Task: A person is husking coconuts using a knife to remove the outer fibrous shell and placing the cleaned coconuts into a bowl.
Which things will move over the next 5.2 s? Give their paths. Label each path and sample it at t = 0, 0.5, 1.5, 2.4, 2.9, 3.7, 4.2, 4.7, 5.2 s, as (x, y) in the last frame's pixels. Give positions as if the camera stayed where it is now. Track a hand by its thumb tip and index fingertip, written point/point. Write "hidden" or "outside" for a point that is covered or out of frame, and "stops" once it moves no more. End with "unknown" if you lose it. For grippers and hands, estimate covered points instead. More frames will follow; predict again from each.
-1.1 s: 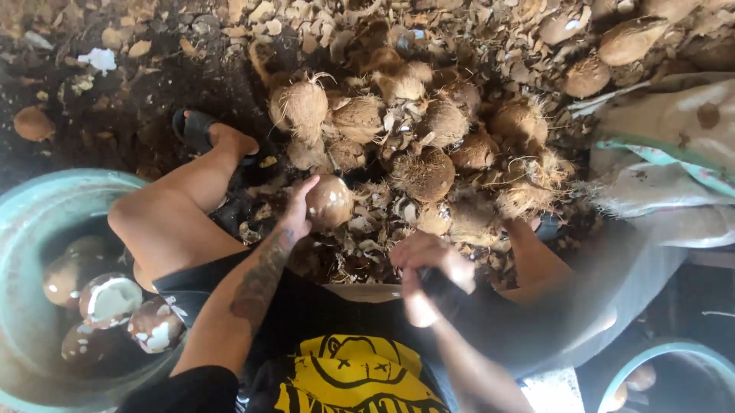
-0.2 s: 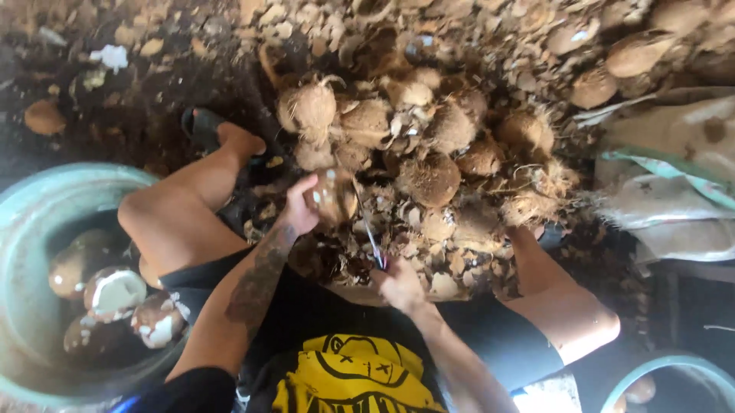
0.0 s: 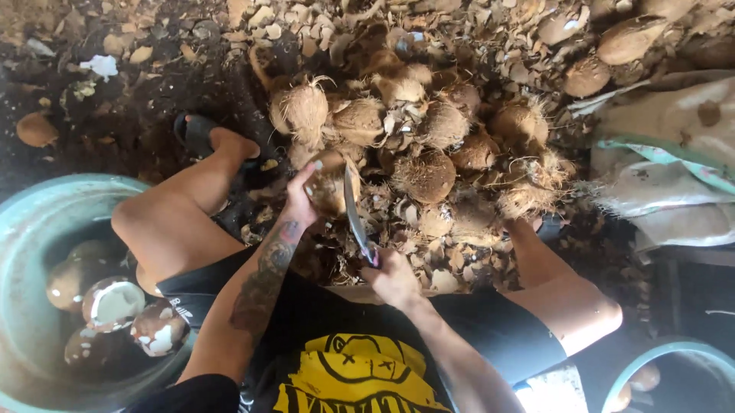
partly shelled brown coconut: (331, 184) (322, 191) (324, 195) (327, 195) (321, 197) (319, 198) (325, 199) (325, 208) (335, 202)
large knife with purple handle: (356, 218) (508, 299) (397, 209) (358, 223) (380, 237) (389, 213) (373, 239) (375, 236) (521, 341)
left hand: (312, 166)/(326, 166) (310, 170)/(322, 172) (314, 167)/(328, 177) (315, 164)/(331, 175) (309, 171)/(330, 182) (303, 167)/(323, 178) (311, 177)/(325, 189) (314, 175)/(322, 185) (327, 175)/(335, 182)
right hand: (364, 278)/(364, 282) (369, 271)/(370, 270) (386, 257)/(386, 269) (370, 268)/(374, 270) (383, 268)/(378, 266) (397, 269)/(395, 277) (377, 288)/(379, 299) (377, 278)/(381, 287) (388, 269)/(394, 268)

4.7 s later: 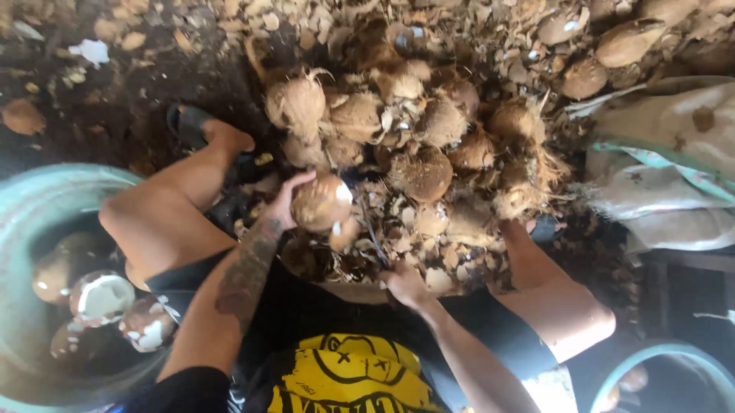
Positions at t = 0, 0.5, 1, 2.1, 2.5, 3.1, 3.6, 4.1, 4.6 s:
partly shelled brown coconut: (322, 202) (331, 196) (326, 186) (325, 184) (309, 185) (317, 189) (331, 194) (330, 190) (329, 182)
large knife with purple handle: (371, 232) (515, 343) (458, 218) (422, 214) (396, 219) (373, 215) (368, 224) (385, 223) (358, 221)
left hand: (311, 168)/(319, 178) (324, 168)/(332, 175) (309, 157)/(326, 161) (307, 160)/(322, 165) (288, 158)/(311, 160) (298, 161)/(319, 163) (322, 168)/(329, 173) (308, 160)/(329, 162) (324, 149)/(325, 157)
right hand: (372, 273)/(376, 282) (384, 267)/(390, 266) (384, 259)/(384, 266) (373, 266)/(370, 262) (386, 256)/(383, 260) (371, 264)/(369, 272) (356, 266)/(357, 263) (371, 261)/(373, 263) (364, 259)/(370, 245)

